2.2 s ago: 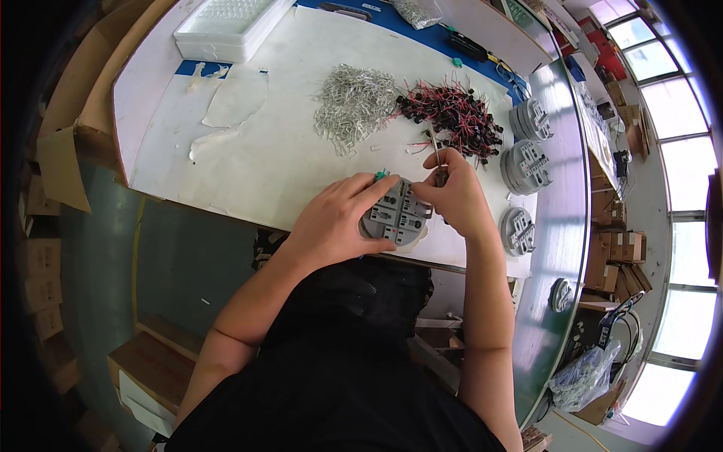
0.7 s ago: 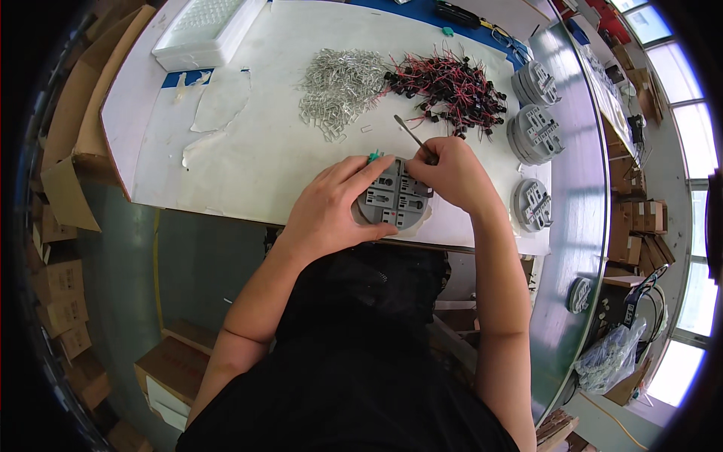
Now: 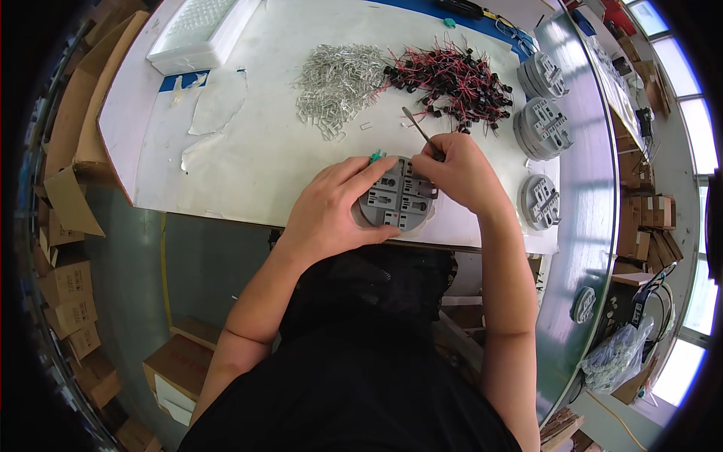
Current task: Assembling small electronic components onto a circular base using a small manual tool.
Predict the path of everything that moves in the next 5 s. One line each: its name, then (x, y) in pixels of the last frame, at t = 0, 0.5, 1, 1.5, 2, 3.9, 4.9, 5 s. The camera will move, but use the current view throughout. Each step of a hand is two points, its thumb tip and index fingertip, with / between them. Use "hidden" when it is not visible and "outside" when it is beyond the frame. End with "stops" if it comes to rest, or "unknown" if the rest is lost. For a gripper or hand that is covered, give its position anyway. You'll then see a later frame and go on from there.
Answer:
small flat-tipped metal tool: (427, 137) (422, 140) (425, 143) (439, 141) (501, 180) (437, 201) (467, 210) (468, 213)
small green block: (376, 157) (377, 156) (378, 157) (370, 150) hidden (413, 168) stops
black component with red wires: hidden hidden hidden hidden (458, 159) (419, 205) hidden hidden
left hand: (391, 229)/(394, 160) (391, 229)/(395, 159) (391, 231)/(396, 160) (388, 210)/(388, 155) (407, 180)/(409, 164) (399, 200)/(396, 191) (405, 213)/(407, 173) (406, 216)/(416, 162)
right hand: (416, 161)/(430, 171) (416, 164)/(427, 170) (412, 167)/(426, 176) (422, 156)/(425, 167) (489, 170)/(476, 178) (428, 214)/(433, 201) (453, 190)/(435, 210) (469, 189)/(439, 207)

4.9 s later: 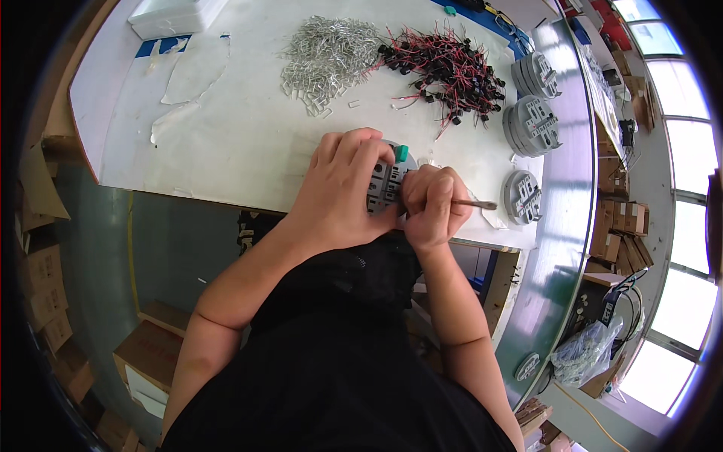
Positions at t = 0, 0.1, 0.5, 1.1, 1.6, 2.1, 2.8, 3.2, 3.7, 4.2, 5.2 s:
round gray plastic base: (386, 181) (388, 182) (400, 167) (411, 178) (413, 177) (415, 172) (422, 177) (426, 176) (420, 178) (426, 179) (581, 218)
small flat-tipped metal tool: (454, 201) (455, 204) (464, 175) (410, 189) (400, 192) (405, 189) (409, 191) (408, 189) (403, 186) (401, 188) (598, 228)
small green block: (401, 153) (401, 153) (411, 186) hidden hidden (428, 183) (426, 185) (426, 183) hidden hidden (338, 154)
left hand: (386, 200)/(392, 158) (387, 203)/(403, 147) (378, 212)/(387, 128) (386, 225)/(397, 136) (389, 226)/(397, 137) (392, 223)/(390, 134) (385, 226)/(396, 136) (383, 226)/(394, 137) (388, 230)/(392, 138) (390, 232)/(394, 140) (334, 152)/(347, 145)
right hand: (442, 180)/(419, 199) (459, 180)/(424, 196) (480, 177)/(462, 195) (416, 193)/(436, 206) (405, 200)/(426, 209) (413, 199)/(432, 215) (417, 197)/(435, 209) (416, 196)/(433, 206) (418, 198)/(439, 208) (417, 202)/(435, 210) (594, 221)/(593, 221)

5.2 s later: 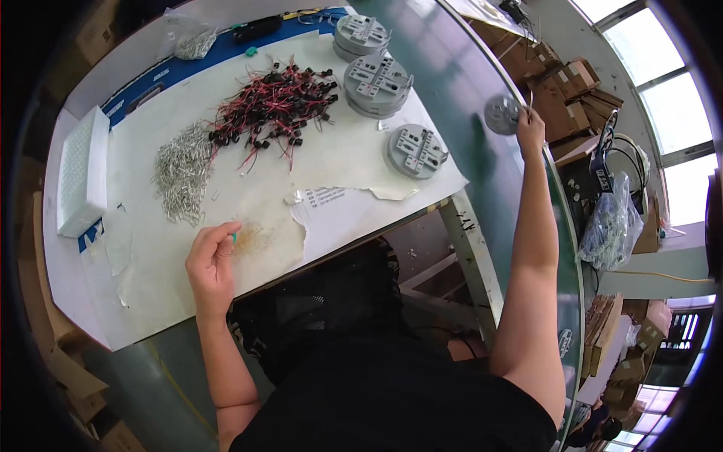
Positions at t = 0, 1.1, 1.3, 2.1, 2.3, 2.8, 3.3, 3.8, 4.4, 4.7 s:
round gray plastic base: (503, 115) (471, 213) stops
round gray plastic base: (417, 150) (288, 230) (290, 228) (286, 225) (285, 227) (278, 231) (277, 235) (273, 236) (275, 237) (265, 239)
small flat-tipped metal tool: (530, 110) (210, 179) (212, 181) (274, 173) (273, 177) (274, 173) (282, 174) (282, 176) (269, 129) (278, 136)
small green block: (233, 237) (230, 220) (233, 219) (229, 213) (228, 213) (228, 214) (222, 217) (243, 208) (252, 211) (256, 212)
black component with red wires: hidden hidden hidden hidden hidden hidden hidden hidden (266, 144) (281, 154)
left hand: (228, 239)/(232, 227) (285, 264)/(249, 211) (290, 269)/(250, 212) (292, 267)/(244, 204) (291, 265)/(243, 204) (289, 266)/(244, 205) (235, 220)/(226, 204) (247, 212)/(244, 194) (277, 221)/(270, 203) (270, 216)/(255, 191)
right hand: (520, 106)/(521, 107) (225, 194)/(227, 184) (225, 192)/(225, 187) (272, 195)/(290, 189) (270, 199)/(290, 192) (271, 199)/(285, 197) (267, 198)/(279, 200) (269, 195)/(281, 200) (273, 149)/(277, 138) (282, 162)/(283, 146)

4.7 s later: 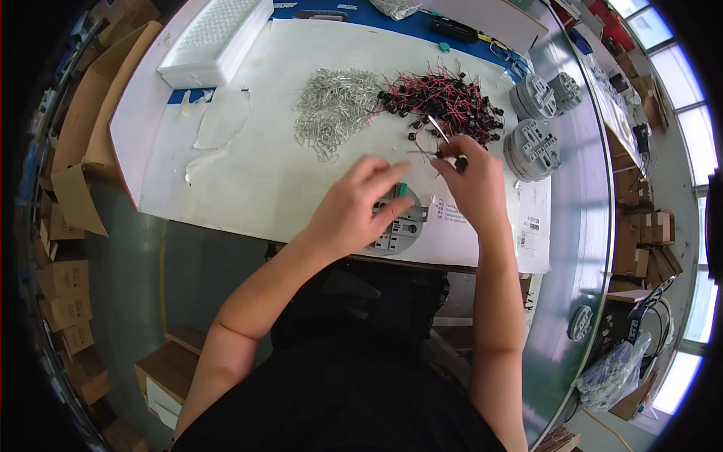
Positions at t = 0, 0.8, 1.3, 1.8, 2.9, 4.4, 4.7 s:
small flat-tipped metal tool: (445, 139) (423, 192) (407, 228) (440, 235) (510, 212) (400, 226) (399, 225)
small green block: (401, 190) (401, 190) (401, 190) (401, 190) hidden (418, 217) hidden
black component with red wires: (438, 155) (420, 226) (415, 227) (411, 228) (416, 231) hidden hidden
left hand: (405, 201)/(408, 172) (404, 229)/(399, 226) (395, 228)/(392, 217) (397, 227)/(390, 218) (394, 247)/(422, 182) (385, 258)/(384, 172) (385, 257)/(384, 173)
right hand: (435, 162)/(444, 150) (422, 235)/(430, 219) (425, 237)/(420, 228) (424, 239)/(421, 226) (538, 190)/(499, 214) (406, 234)/(425, 242) (408, 230)/(425, 239)

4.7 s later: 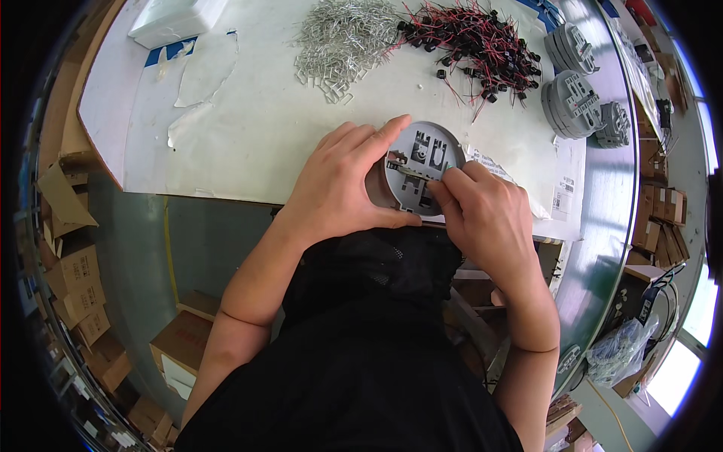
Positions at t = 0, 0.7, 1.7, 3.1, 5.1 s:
round gray plastic base: (424, 168) (422, 174) (448, 177) (618, 284) (618, 284)
stack of round gray bases: (611, 125) (611, 125) (611, 125) (582, 182) (580, 175)
small flat-tipped metal tool: (425, 179) (418, 170) hidden (596, 191) (507, 185)
small green block: hidden hidden hidden (548, 190) (427, 143)
left hand: (409, 217)/(408, 116) (411, 220)/(410, 119) (385, 188)/(381, 168) (557, 197)/(554, 195) (448, 161)/(448, 148)
right hand: (436, 184)/(456, 196) (434, 178)/(456, 186) (421, 212)/(440, 177) (588, 175)/(588, 154) (461, 164)/(470, 147)

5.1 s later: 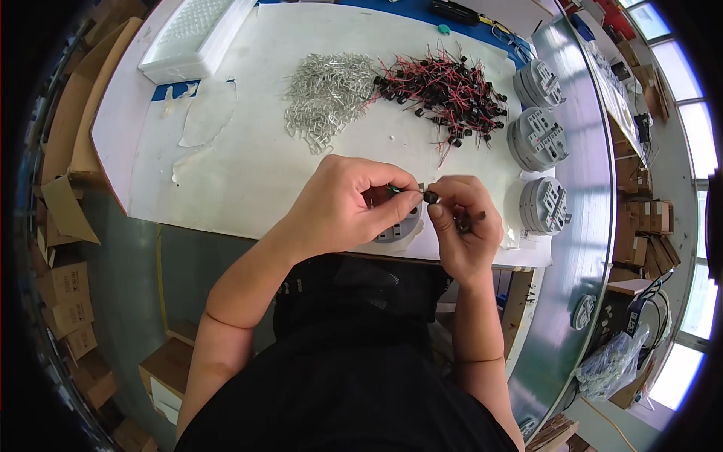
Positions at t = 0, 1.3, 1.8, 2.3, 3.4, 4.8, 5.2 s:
small flat-tipped metal tool: (467, 220) (486, 200) (455, 212) (345, 136) (428, 142) (421, 150) (421, 153)
small green block: (393, 189) (391, 168) (395, 170) (322, 233) (364, 182) (376, 184) (374, 184)
black component with red wires: (430, 197) (410, 213) stops
left hand: (412, 203)/(412, 192) (400, 200)/(403, 164) (395, 201)/(404, 165) (327, 235)/(329, 222) (363, 195)/(364, 171) (374, 198)/(379, 174) (373, 196)/(377, 174)
right hand: (426, 205)/(432, 189) (473, 193)/(448, 200) (438, 194)/(421, 211) (340, 148)/(332, 139) (412, 169)/(415, 158) (395, 176)/(401, 174) (393, 173)/(399, 173)

